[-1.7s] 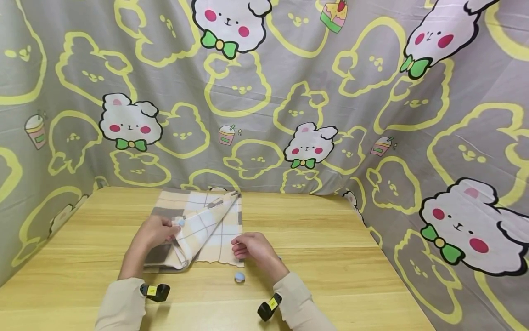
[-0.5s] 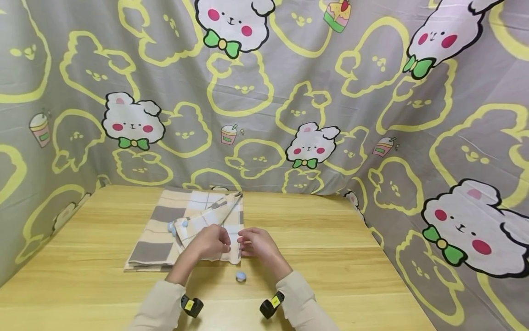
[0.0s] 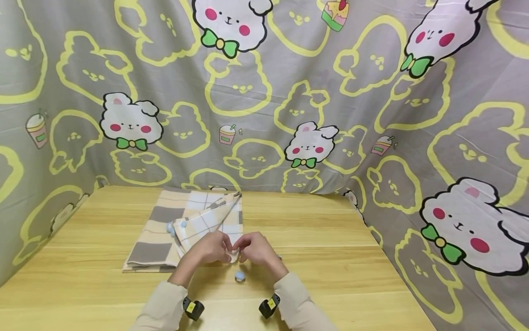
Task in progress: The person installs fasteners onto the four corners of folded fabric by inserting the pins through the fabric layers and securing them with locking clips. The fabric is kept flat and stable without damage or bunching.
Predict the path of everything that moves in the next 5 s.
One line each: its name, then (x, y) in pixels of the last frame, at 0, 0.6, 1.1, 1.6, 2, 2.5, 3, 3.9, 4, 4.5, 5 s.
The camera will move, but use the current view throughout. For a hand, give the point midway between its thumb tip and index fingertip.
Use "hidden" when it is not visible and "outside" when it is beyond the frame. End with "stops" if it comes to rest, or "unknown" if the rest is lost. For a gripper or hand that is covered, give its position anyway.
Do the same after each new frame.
small fastener pin: (280, 258) (280, 258) (280, 258) (280, 258) (280, 258) (278, 258) (267, 255) (244, 249) (242, 249) (236, 247) (234, 245)
left hand: (230, 259) (230, 254) (230, 245) (229, 243) (227, 241) (225, 240) (225, 240) (228, 243) stops
right hand: (238, 256) (236, 245) (236, 238) (252, 234) (272, 246) (276, 259) unknown

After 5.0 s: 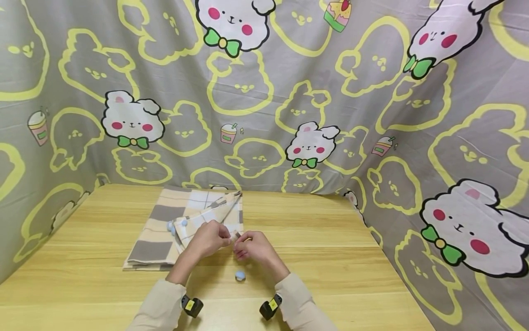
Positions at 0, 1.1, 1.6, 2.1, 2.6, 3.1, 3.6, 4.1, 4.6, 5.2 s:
small fastener pin: (236, 244) (237, 241) (234, 241) (223, 272) (223, 272) (228, 279) (232, 270) (233, 266) (235, 243) (234, 238)
right hand: (234, 248) (235, 245) (234, 245) (235, 246) (229, 263) (229, 280) (233, 267) (234, 271) (234, 251) (233, 243)

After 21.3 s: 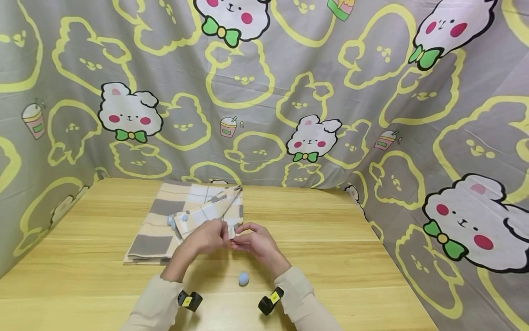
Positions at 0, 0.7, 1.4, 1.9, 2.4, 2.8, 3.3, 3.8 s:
round blue fastener cap: (243, 279) (244, 280) (242, 263) (228, 228) (225, 222) (230, 225) stops
left hand: (225, 246) (244, 281) (239, 267) (231, 233) (227, 224) (232, 226) stops

